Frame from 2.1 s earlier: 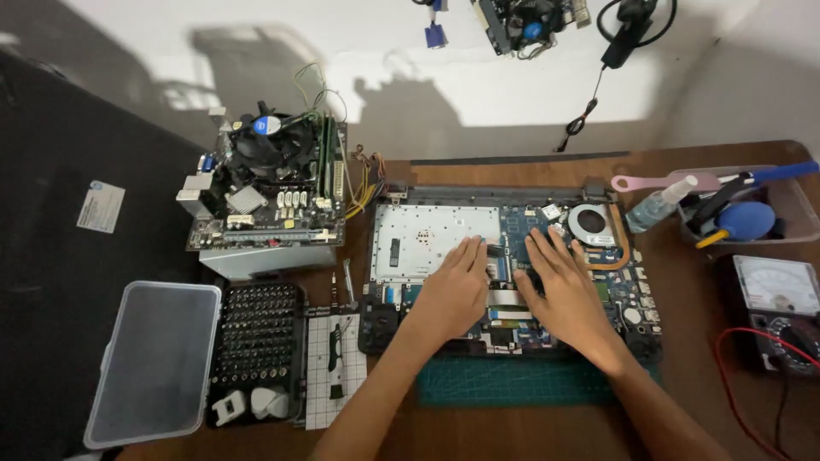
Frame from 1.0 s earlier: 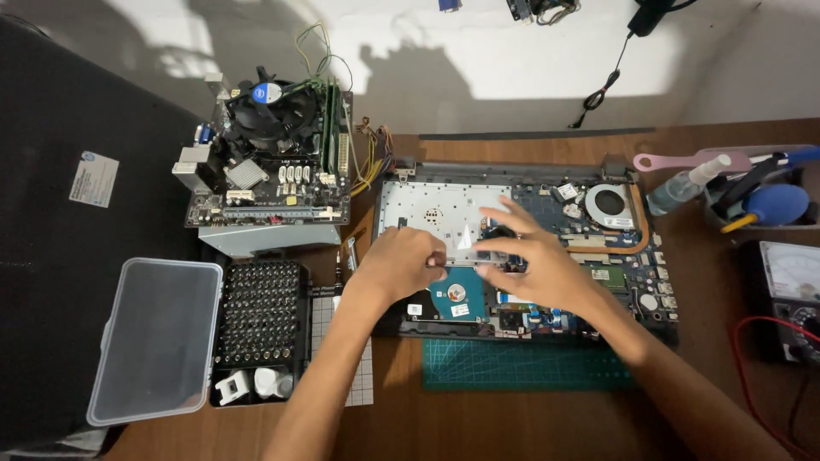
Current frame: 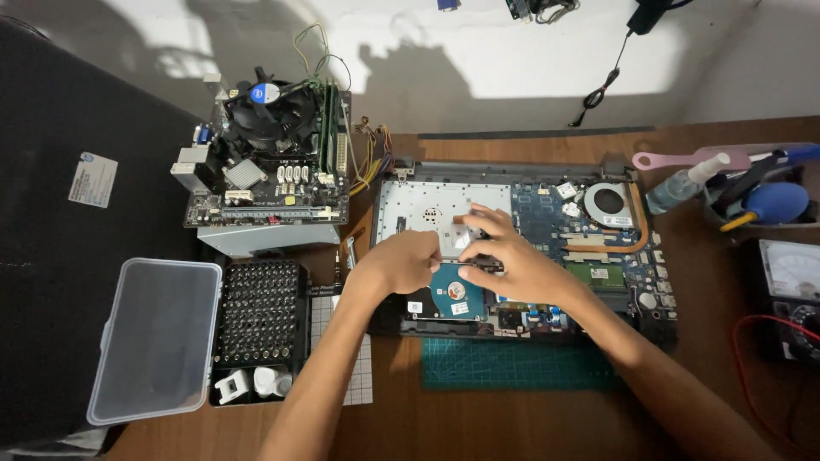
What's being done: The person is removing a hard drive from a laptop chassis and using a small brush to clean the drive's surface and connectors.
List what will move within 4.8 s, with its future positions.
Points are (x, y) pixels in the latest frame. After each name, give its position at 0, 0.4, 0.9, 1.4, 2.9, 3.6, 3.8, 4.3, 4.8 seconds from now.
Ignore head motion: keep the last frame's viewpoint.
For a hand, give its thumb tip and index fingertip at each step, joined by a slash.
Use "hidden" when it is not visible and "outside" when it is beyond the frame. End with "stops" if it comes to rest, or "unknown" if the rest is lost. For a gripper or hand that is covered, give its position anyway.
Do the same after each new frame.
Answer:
2.5-inch laptop hard drive: (443, 292) (434, 282) (476, 254) (521, 242) (531, 252) (528, 254) (525, 253) (507, 257) (507, 257)
left hand: (429, 265)/(431, 274) (416, 253)/(426, 258) (464, 243)/(464, 234) (528, 242)/(529, 231) (554, 288)/(568, 273) (577, 281)/(565, 271) (584, 272)/(571, 267) (703, 266)/(716, 248) (735, 216)/(762, 177)
right hand: (460, 274)/(461, 268) (463, 259)/(473, 268) (502, 217)/(492, 233) (554, 203)/(536, 205) (578, 255)/(581, 222) (592, 261)/(582, 238) (606, 259)/(596, 242) (681, 254)/(686, 233) (766, 200)/(763, 180)

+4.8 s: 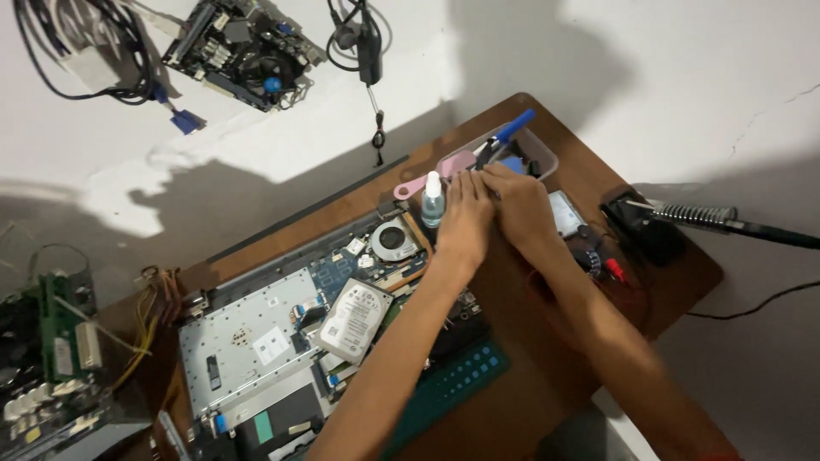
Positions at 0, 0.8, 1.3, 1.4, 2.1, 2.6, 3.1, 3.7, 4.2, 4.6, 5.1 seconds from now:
2.5-inch laptop hard drive: (355, 320) (355, 320) (355, 320) (355, 320) (355, 320) (355, 320) (364, 320) (320, 329) (306, 326) (301, 330) (306, 344)
pink cleaning brush: (436, 177) (436, 177) (441, 163) (451, 152) (435, 200) (317, 294) (326, 325) (283, 350) (275, 355) (273, 330) (267, 332)
left hand: (478, 206)/(475, 171) (469, 171)/(458, 163) (474, 169)/(477, 176) (484, 157)/(482, 164) (437, 193)/(450, 171) (288, 309)/(288, 291) (359, 365)/(310, 323) (322, 382)/(274, 341) (303, 379)/(261, 342) (300, 378)/(257, 345) (180, 339)/(268, 306)
right hand: (484, 188)/(475, 174) (497, 172)/(482, 163) (496, 175)/(489, 171) (491, 170)/(493, 170) (422, 196)/(460, 214) (348, 282)/(343, 276) (362, 304)/(344, 291) (328, 343)/(311, 319) (323, 347)/(306, 321) (317, 327)/(303, 298) (304, 324)/(287, 298)

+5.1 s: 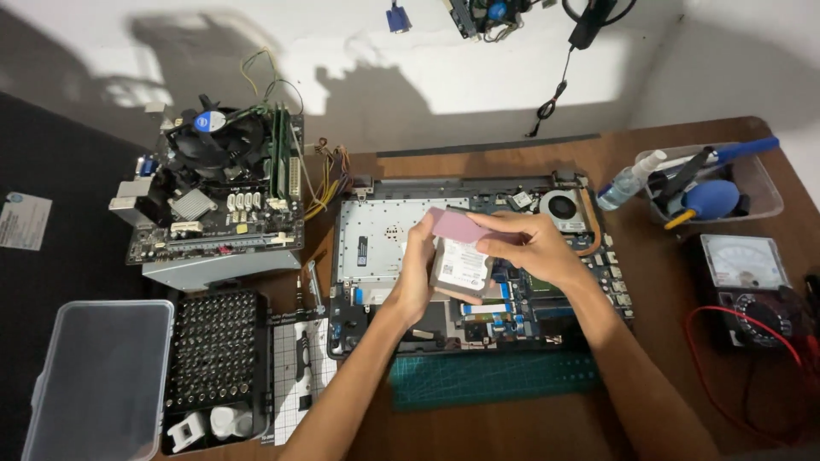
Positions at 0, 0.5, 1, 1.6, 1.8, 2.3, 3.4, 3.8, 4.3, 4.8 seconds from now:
2.5-inch laptop hard drive: (463, 262) (459, 261) (460, 264) (449, 280) (447, 281) (434, 279) stops
pink cleaning brush: (477, 232) (492, 222) (492, 226) (492, 226) (492, 227) (529, 224) (749, 178) (717, 169) hidden hidden
black pen-style brush: (684, 174) (684, 174) (684, 174) (684, 174) (684, 174) (684, 174) (684, 174) (684, 174) (684, 174) (700, 151)
left hand: (433, 200)/(461, 212) (448, 216)/(459, 228) (454, 227)/(458, 228) (469, 266)/(437, 254) (466, 258)/(437, 253) (504, 225)/(491, 188) (705, 202)/(725, 183) (695, 185)/(702, 174) (732, 182)/(708, 173) (756, 187)/(726, 170)
right hand: (477, 244)/(470, 214) (496, 236)/(493, 207) (492, 237)/(490, 211) (495, 232)/(492, 212) (494, 232)/(491, 212) (534, 229)/(527, 207) (771, 174)/(750, 162) (735, 166)/(722, 155) (712, 148)/(698, 144) (723, 134)/(723, 128)

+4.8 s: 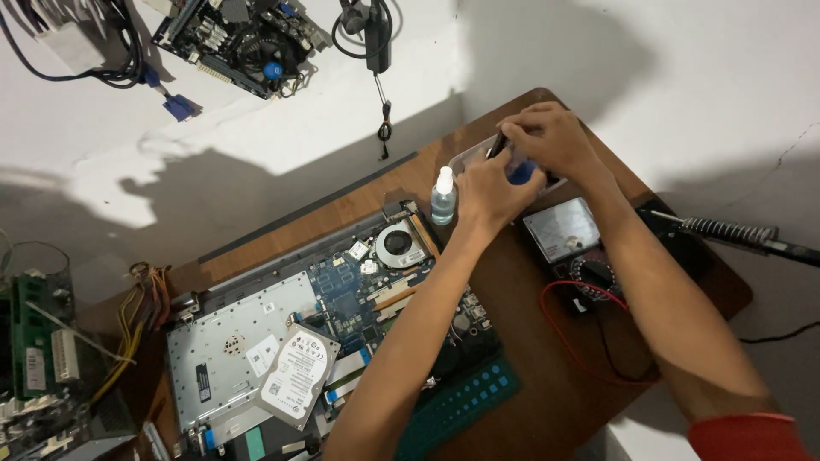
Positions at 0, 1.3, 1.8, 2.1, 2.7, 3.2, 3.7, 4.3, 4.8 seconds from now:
2.5-inch laptop hard drive: (297, 375) hidden (318, 364) (314, 361) (309, 367) (309, 364) stops
black pen-style brush: (497, 146) (343, 250) (318, 283) (331, 278) (379, 293) (378, 305) (380, 303) (376, 309) (363, 314)
left hand: (539, 172)/(518, 160) (266, 356)/(276, 356) (329, 407)/(277, 365) (315, 411)/(280, 359) (300, 421)/(284, 352) (297, 416)/(281, 349) stops
right hand: (502, 129)/(503, 122) (342, 242)/(335, 186) (302, 272)/(300, 261) (323, 261)/(320, 256) (340, 311)/(354, 310) (341, 316)/(349, 319) (342, 313)/(360, 316) (341, 329)/(355, 318) (337, 320)/(339, 322)

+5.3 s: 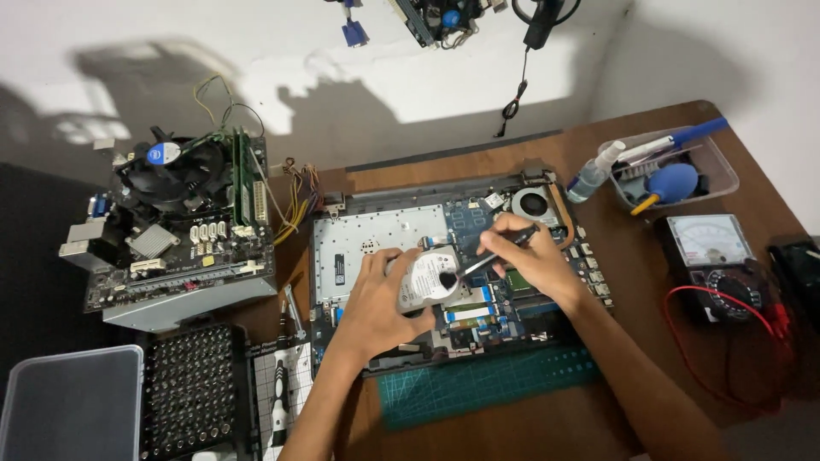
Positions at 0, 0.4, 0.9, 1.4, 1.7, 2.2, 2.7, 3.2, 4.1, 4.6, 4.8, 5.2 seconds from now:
black pen-style brush: (491, 254) (493, 257) (475, 243) (475, 246) (476, 246) (469, 252) (467, 265) (460, 260) (457, 261) (454, 269) stops
left hand: (428, 315)/(419, 254) (428, 316)/(414, 252) (426, 316)/(414, 252) (426, 316)/(414, 252) (426, 316)/(414, 251) (424, 315)/(415, 251) (426, 317)/(414, 252) (426, 315)/(414, 252) (427, 315)/(414, 253) (427, 316)/(414, 249) (426, 317)/(412, 244) (424, 321)/(402, 233)
right hand: (485, 237)/(490, 249) (492, 232)/(493, 249) (479, 253)/(478, 237) (484, 241)/(478, 245) (486, 241)/(476, 242) (482, 251)/(470, 249) (479, 260)/(467, 256) (468, 273)/(450, 252) (469, 272)/(448, 253) (467, 281)/(444, 257) stops

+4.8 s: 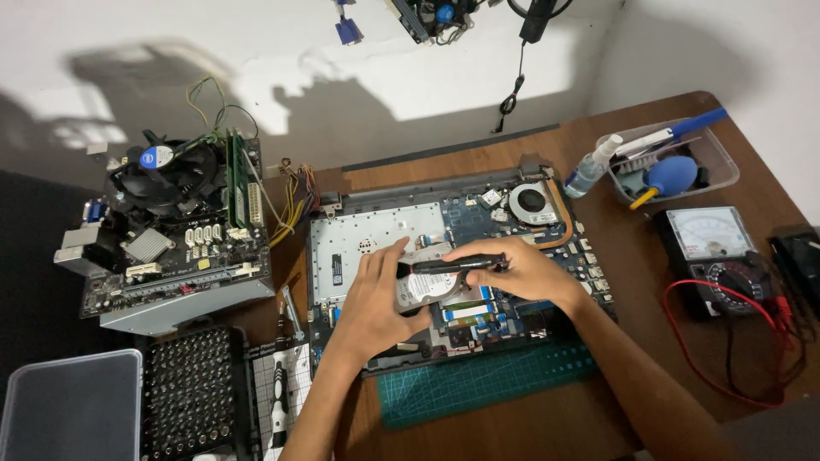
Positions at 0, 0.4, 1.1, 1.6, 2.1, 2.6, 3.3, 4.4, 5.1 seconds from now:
black pen-style brush: (452, 265) (450, 264) (461, 249) (464, 241) (489, 228) (496, 231) (478, 254) (451, 264) (473, 246)
left hand: (424, 316)/(409, 243) (422, 320)/(398, 232) (426, 321)/(391, 225) (425, 322)/(394, 229) (422, 323)/(401, 236) (424, 320)/(403, 237) (425, 322)/(404, 239) stops
right hand: (463, 277)/(442, 254) (461, 277)/(442, 254) (472, 256)/(460, 247) (481, 240)/(470, 234) (498, 215)/(492, 225) (502, 211)/(508, 240) (479, 230)/(490, 254) (465, 269)/(450, 253) (491, 232)/(476, 236)

